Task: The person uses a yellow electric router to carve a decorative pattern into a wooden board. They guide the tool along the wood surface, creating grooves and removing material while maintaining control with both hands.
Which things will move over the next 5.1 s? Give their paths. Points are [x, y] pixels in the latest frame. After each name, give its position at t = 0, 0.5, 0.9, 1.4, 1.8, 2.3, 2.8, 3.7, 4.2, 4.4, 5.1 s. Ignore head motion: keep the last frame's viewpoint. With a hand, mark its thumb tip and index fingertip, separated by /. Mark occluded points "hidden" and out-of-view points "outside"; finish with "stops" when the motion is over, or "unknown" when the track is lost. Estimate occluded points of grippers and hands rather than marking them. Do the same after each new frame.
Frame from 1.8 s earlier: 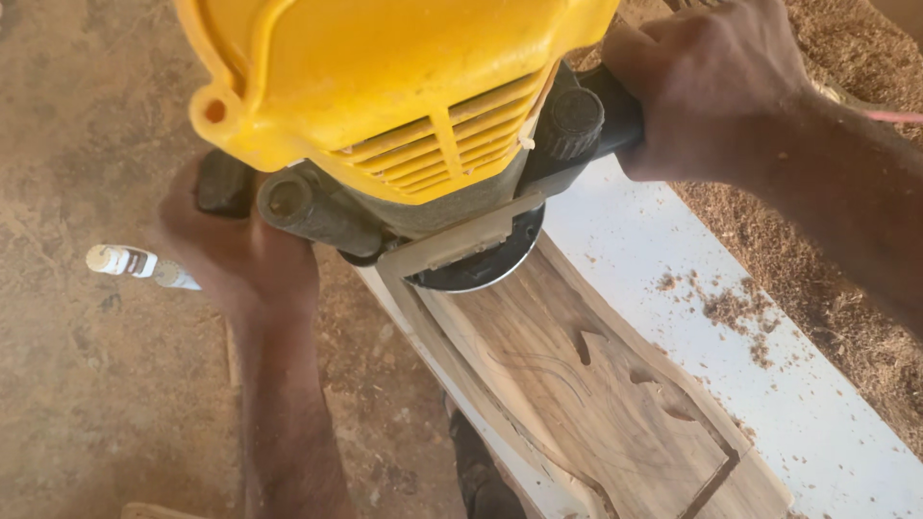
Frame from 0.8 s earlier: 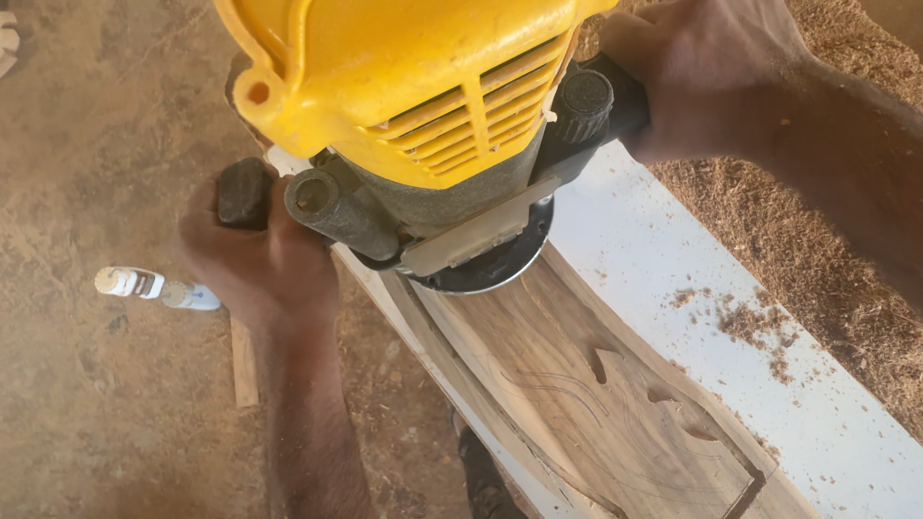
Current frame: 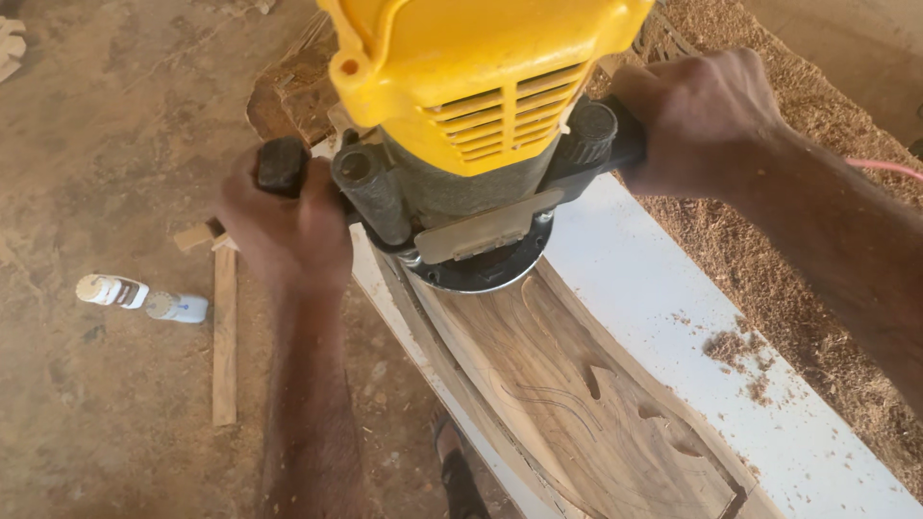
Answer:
yellow and black electric router: [476, 138] [502, 132] [518, 128] [531, 125] [539, 130] [557, 135] [571, 139] [581, 140] [592, 136] [588, 139] [587, 48]
left hand: [318, 166]/[313, 177] [332, 153]/[322, 171] [339, 141]/[328, 156] [347, 131]/[333, 150] [355, 128]/[339, 140] [368, 124]/[355, 133] [367, 123]/[353, 123] [357, 136]/[350, 136] [355, 140]/[347, 142] [353, 137]/[342, 147] [380, 76]/[369, 78]
right hand: [632, 133]/[635, 119] [643, 136]/[657, 126] [660, 134]/[672, 129] [669, 144]/[676, 133] [674, 156]/[684, 145] [693, 168]/[709, 168] [702, 190]/[721, 176] [710, 188]/[742, 186] [709, 167]/[746, 180] [736, 172]/[770, 192] [688, 106]/[698, 63]

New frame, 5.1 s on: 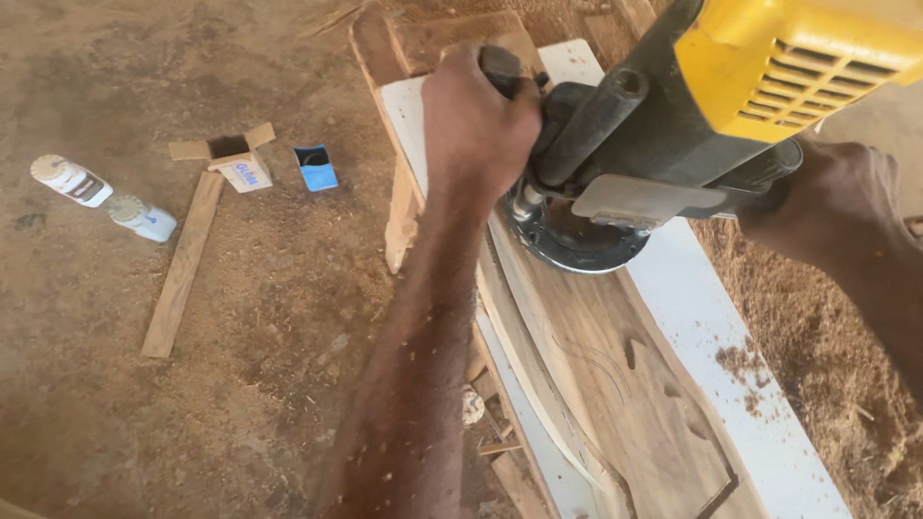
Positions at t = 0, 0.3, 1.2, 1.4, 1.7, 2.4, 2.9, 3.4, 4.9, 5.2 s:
yellow and black electric router: [699, 118] [691, 87] [642, 90] [644, 92] [648, 92] [665, 98] [681, 102] [700, 110] [733, 132] [731, 134]
left hand: [522, 85]/[506, 82] [513, 67]/[496, 66] [465, 88]/[456, 88] [463, 94]/[455, 94] [470, 92]/[463, 96] [479, 90]/[472, 92] [485, 88]/[482, 97] [492, 90]/[486, 87] [503, 102]/[488, 73] [499, 104]/[483, 77]
right hand: [749, 190]/[767, 157] [736, 153]/[761, 139] [725, 132]/[744, 125] [726, 132]/[752, 134] [726, 140]/[755, 135] [736, 148]/[761, 135] [743, 159]/[756, 137] [751, 186]/[773, 161] [769, 223]/[787, 207] [765, 219]/[779, 209]

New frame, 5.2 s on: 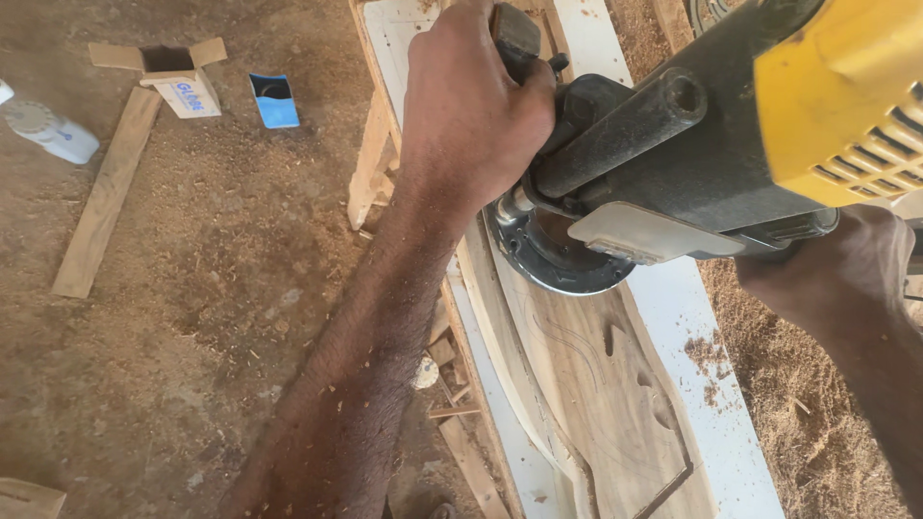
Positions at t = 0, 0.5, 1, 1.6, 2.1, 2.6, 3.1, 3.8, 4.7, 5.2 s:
yellow and black electric router: [760, 141] [757, 154] [767, 137] [767, 143] [768, 146] [763, 155] [712, 186] [674, 108] [643, 85] [635, 54]
left hand: [531, 72]/[517, 38] [532, 86]/[515, 63] [543, 76]/[523, 52] [546, 76]/[530, 43] [548, 75]/[531, 25] [547, 74]/[538, 40] [532, 130]/[521, 115] [530, 43]/[522, 38] [506, 15]/[495, 22] outside/[479, 7]
right hand: [760, 228]/[775, 220] [757, 237]/[768, 217] [761, 216]/[766, 196] [753, 229]/[763, 215] [756, 236]/[765, 227] [751, 244]/[766, 230] [740, 255]/[755, 200] [722, 209]/[730, 181] [700, 189]/[712, 179] [696, 157]/[706, 152]

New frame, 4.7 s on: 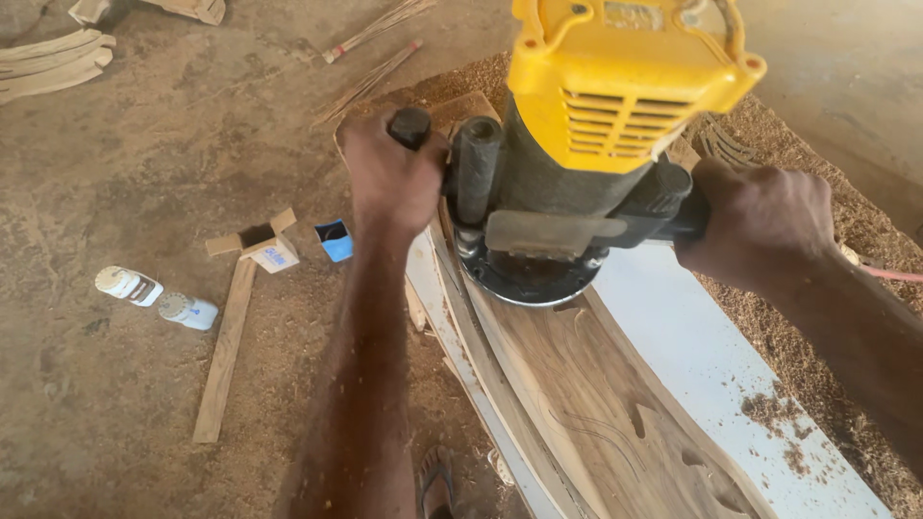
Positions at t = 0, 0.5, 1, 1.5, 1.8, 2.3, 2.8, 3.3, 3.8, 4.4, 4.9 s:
yellow and black electric router: [581, 150] [566, 126] [555, 99] [552, 75] [555, 62] [571, 38] [579, 44] [581, 48] [583, 57] [575, 54] [567, 56]
left hand: [428, 141]/[422, 148] [413, 130]/[408, 141] [406, 102]/[398, 100] [403, 81]/[395, 83] [410, 53]/[401, 63] [439, 27]/[430, 32] [461, 16]/[458, 9] [465, 11]/[467, 7] [471, 21]/[470, 22] [448, 20]/[441, 12] [427, 22]/[418, 22]
right hand: [697, 222]/[706, 209] [682, 191]/[692, 183] [666, 167]/[673, 161] [654, 154]/[661, 146] [648, 155]/[658, 148] [642, 176]/[665, 164] [619, 192]/[661, 183] [625, 203]/[664, 186] [622, 212]/[662, 197] [632, 192]/[660, 176] [625, 184]/[652, 167]

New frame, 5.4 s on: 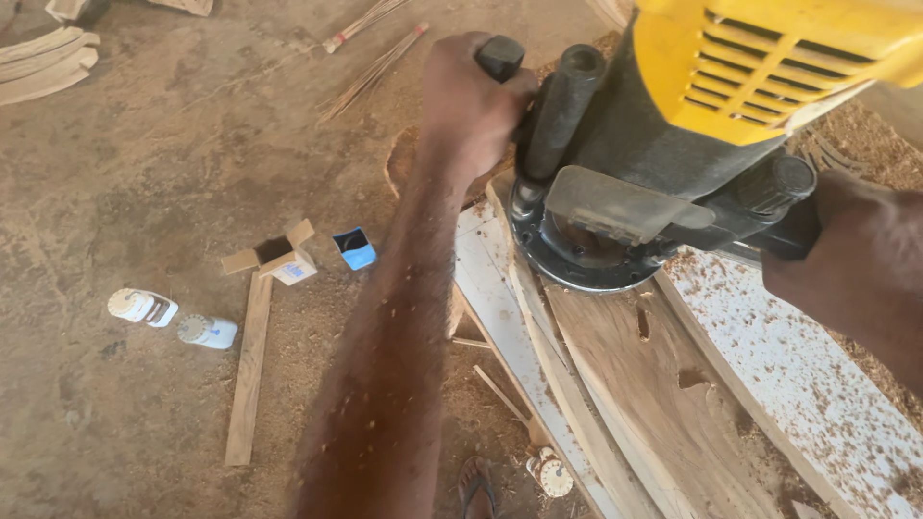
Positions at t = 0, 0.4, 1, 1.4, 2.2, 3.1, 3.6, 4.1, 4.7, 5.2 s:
yellow and black electric router: [698, 115] [675, 133] [659, 128] [654, 127] [668, 114] [771, 17] outside outside outside outside
left hand: [531, 81]/[520, 81] [508, 94]/[489, 106] [466, 108]/[456, 129] [453, 112]/[441, 137] [435, 107]/[431, 129] [423, 22]/[408, 55] outside outside outside outside
right hand: [779, 240]/[806, 225] [770, 239]/[797, 219] [772, 191]/[792, 183] [780, 194]/[782, 150] [837, 160]/[825, 113] outside outside outside outside outside

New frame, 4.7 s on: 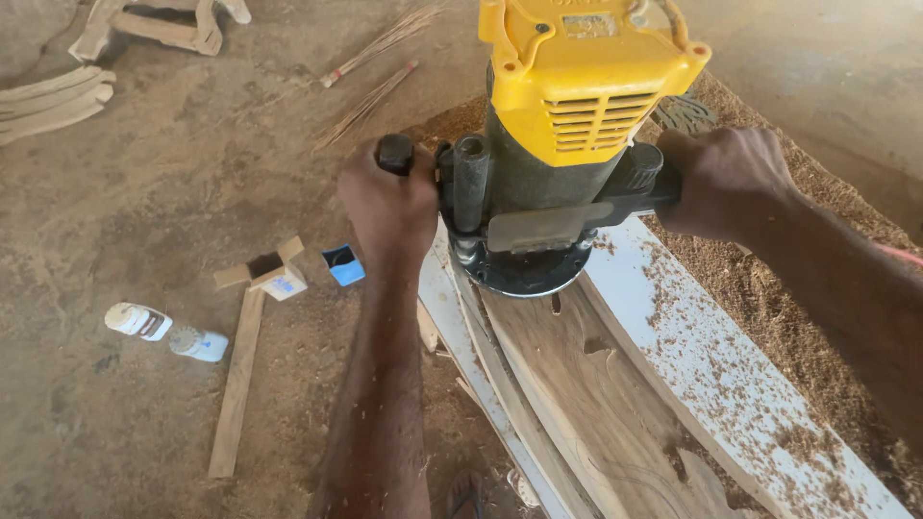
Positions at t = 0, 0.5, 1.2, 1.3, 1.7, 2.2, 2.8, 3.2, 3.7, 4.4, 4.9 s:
yellow and black electric router: [562, 144] [600, 189] [563, 140] [559, 132] [578, 149] [606, 171] [630, 203] [580, 173] [585, 173] [628, 210] [586, 161]
left hand: [417, 154]/[414, 167] [450, 195]/[439, 186] [435, 142]/[424, 153] [431, 134]/[422, 148] [446, 152]/[438, 155] [464, 170]/[456, 178] [475, 193]/[464, 201] [447, 170]/[433, 179] [448, 173]/[436, 185] [472, 203]/[461, 206] [447, 160]/[436, 162]
right hand: [669, 198]/[671, 182] [715, 231]/[720, 221] [677, 195]/[684, 182] [673, 187]/[675, 170] [686, 202]/[690, 185] [707, 220]/[713, 204] [718, 245]/[734, 236] [686, 222]/[697, 210] [687, 219]/[702, 215] [725, 248]/[735, 241] [677, 209]/[691, 201]

